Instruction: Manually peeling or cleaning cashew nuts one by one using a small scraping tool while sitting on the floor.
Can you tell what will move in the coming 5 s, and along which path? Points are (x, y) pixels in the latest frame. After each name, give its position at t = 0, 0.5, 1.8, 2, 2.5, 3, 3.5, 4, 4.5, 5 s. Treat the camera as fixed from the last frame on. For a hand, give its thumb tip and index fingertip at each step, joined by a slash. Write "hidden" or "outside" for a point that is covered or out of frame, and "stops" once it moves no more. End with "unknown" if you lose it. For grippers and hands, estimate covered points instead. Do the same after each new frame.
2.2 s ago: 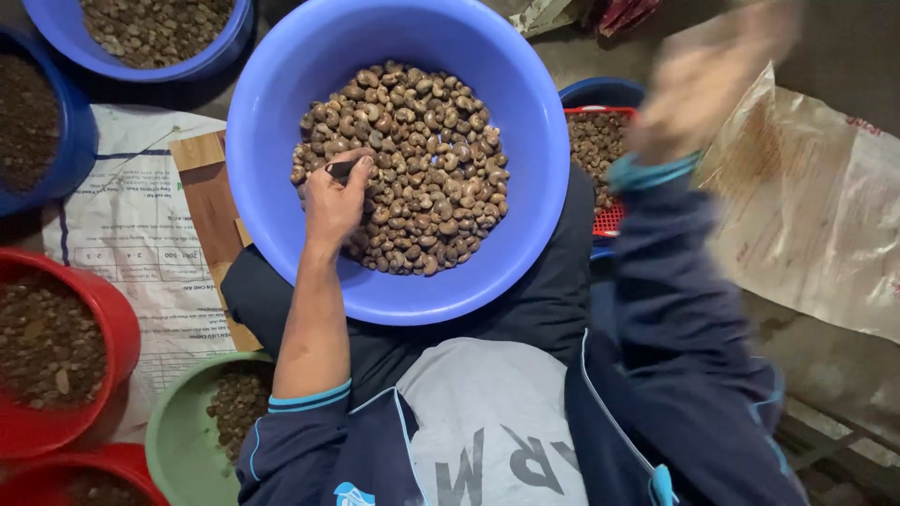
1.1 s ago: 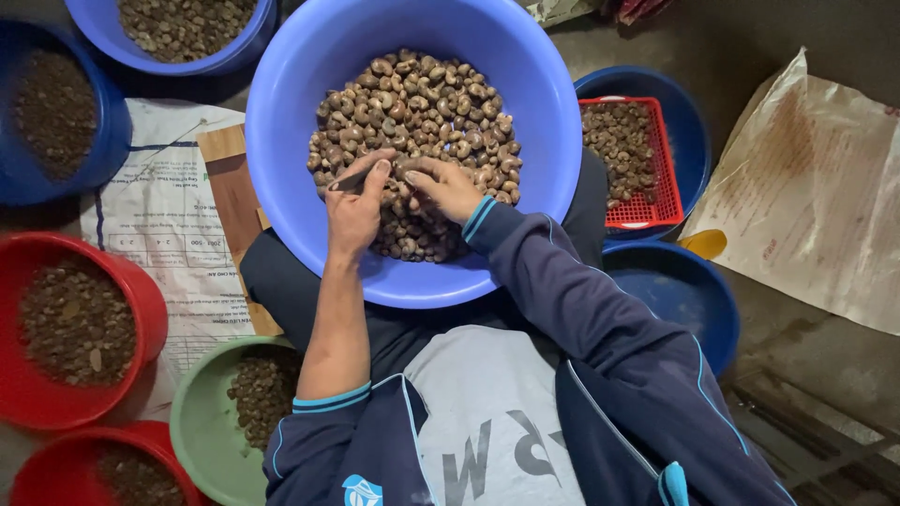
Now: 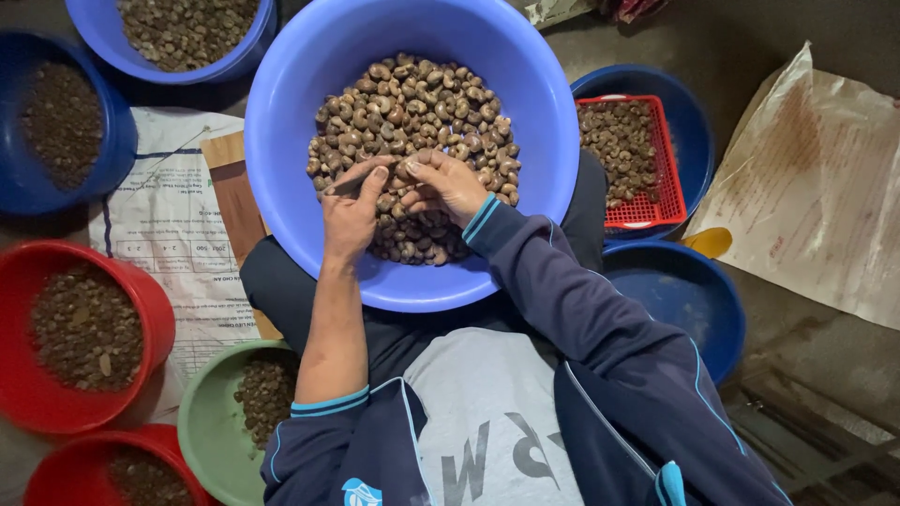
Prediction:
small dark scraping knife: (352, 184) (344, 182) (328, 182) (330, 183) (331, 180) (353, 188) (346, 187) (344, 185) (346, 184) (339, 180)
brown cashew nut: (402, 167) (479, 150) hidden hidden hidden hidden hidden hidden hidden hidden
brown cashew nut: hidden hidden hidden hidden hidden (397, 167) (396, 168) (397, 166) (399, 167) (488, 140)
left hand: (381, 170)/(390, 161) (375, 167)/(381, 158) (342, 158)/(346, 148) (347, 158)/(351, 147) (354, 158)/(359, 149) (382, 170)/(391, 159) (376, 169)/(384, 159) (372, 168)/(380, 158) (375, 168)/(384, 159) (363, 162)/(370, 155)
right hand: (411, 165)/(408, 163) (487, 156)/(491, 148) (386, 213)/(385, 191) (396, 212)/(386, 198) (400, 207)/(407, 199) (404, 168)/(401, 156) (399, 172)/(398, 156) (399, 171)/(398, 155) (402, 172)/(402, 159) (495, 138)/(502, 128)

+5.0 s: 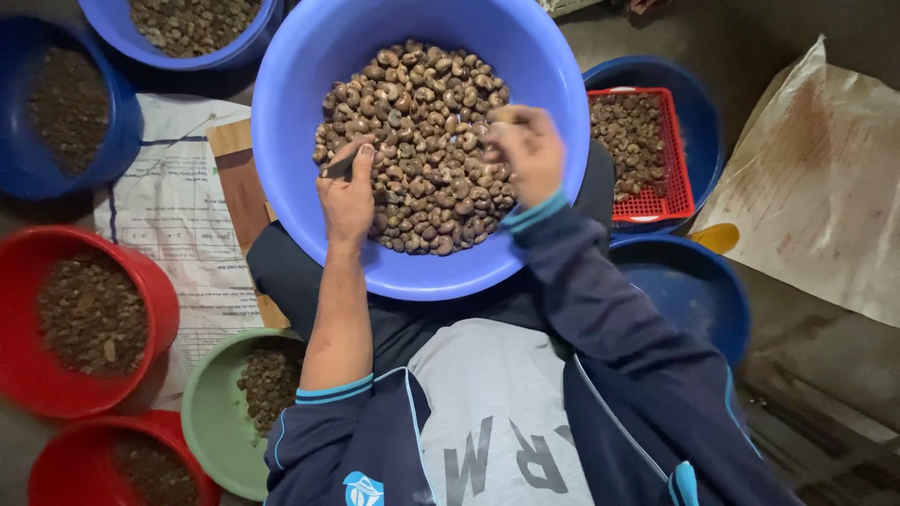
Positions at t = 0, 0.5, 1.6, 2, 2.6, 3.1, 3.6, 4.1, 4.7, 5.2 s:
small dark scraping knife: (342, 166) (348, 165) (350, 169) (346, 172) (360, 176) (354, 176) (356, 175) (360, 175) (351, 182) (352, 177)
brown cashew nut: hidden hidden hidden (417, 166) (410, 158) (411, 152) (409, 157) (412, 159) (464, 149) hidden
left hand: (366, 147)/(373, 140) (373, 149)/(379, 142) (369, 150)/(373, 143) (371, 154)/(380, 144) (393, 158)/(403, 148) (387, 159)/(398, 149) (390, 161)/(396, 152) (390, 164)/(397, 150) (386, 166)/(394, 157) (382, 164)/(385, 152)
right hand: (502, 123)/(509, 112) (643, 255)/(655, 257) (416, 204)/(407, 192) (416, 177)/(418, 162) (415, 162)/(416, 144) (416, 159)/(416, 145) (415, 165)/(419, 146) (416, 172)/(415, 144) (470, 163)/(461, 151) (657, 275)/(650, 277)

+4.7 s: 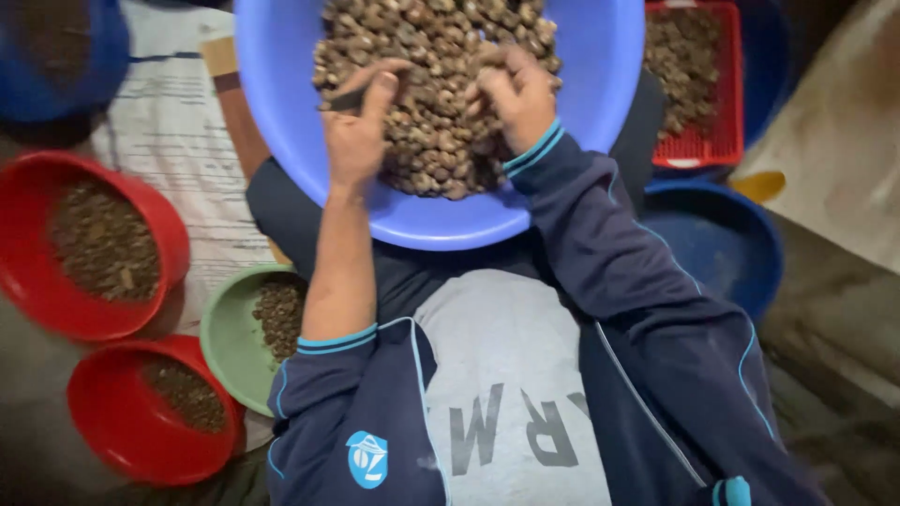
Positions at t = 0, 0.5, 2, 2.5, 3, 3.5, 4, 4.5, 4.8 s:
left hand: (391, 81)/(401, 69) (386, 78)/(390, 63) (382, 71)/(393, 64) (381, 73)/(393, 65) (382, 74)/(390, 62) (372, 66)/(382, 56) (374, 66)/(383, 54) (392, 69)/(402, 59) (398, 73)/(407, 64)
right hand: (492, 80)/(482, 65) (690, 219)/(681, 222) unknown

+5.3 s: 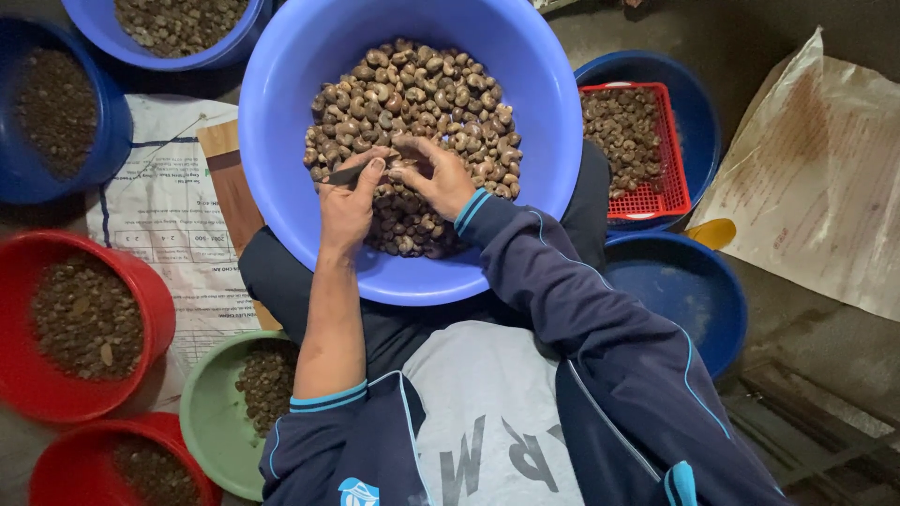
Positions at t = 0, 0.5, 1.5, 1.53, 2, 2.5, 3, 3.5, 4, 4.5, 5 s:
brown cashew nut: (395, 163) (395, 161) (398, 162) (397, 161) (409, 149) hidden hidden hidden hidden hidden hidden
brown cashew nut: hidden hidden hidden hidden hidden hidden hidden hidden hidden (401, 176) (396, 158)
left hand: (383, 161)/(389, 152) (381, 163)/(387, 154) (380, 163)/(388, 152) (381, 163)/(390, 152) (371, 157)/(377, 149) (366, 153)/(373, 147) (368, 156)/(374, 149) (360, 153)/(364, 144) (361, 152)/(366, 141) (365, 155)/(372, 145) (382, 159)/(392, 149)
right hand: (397, 172)/(394, 138) (396, 174)/(396, 147) (404, 161)/(393, 148) (404, 161)/(393, 147) (414, 152)/(407, 132) (640, 201)/(646, 193) (648, 222)/(665, 217) (403, 180)/(395, 154) (403, 204)/(395, 188) (400, 185)/(407, 179) (404, 156)/(403, 149)

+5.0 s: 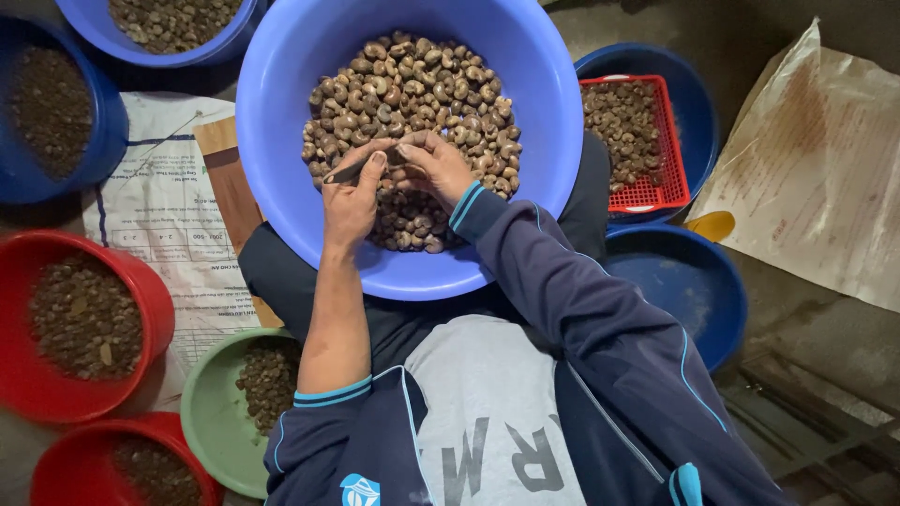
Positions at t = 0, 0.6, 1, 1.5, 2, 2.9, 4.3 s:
right hand: (404, 149)/(402, 142) (398, 158)/(399, 134) (398, 155)/(396, 138) (396, 158)/(394, 137) (397, 159)/(395, 140) (397, 158)/(396, 144) (561, 161)/(567, 136)

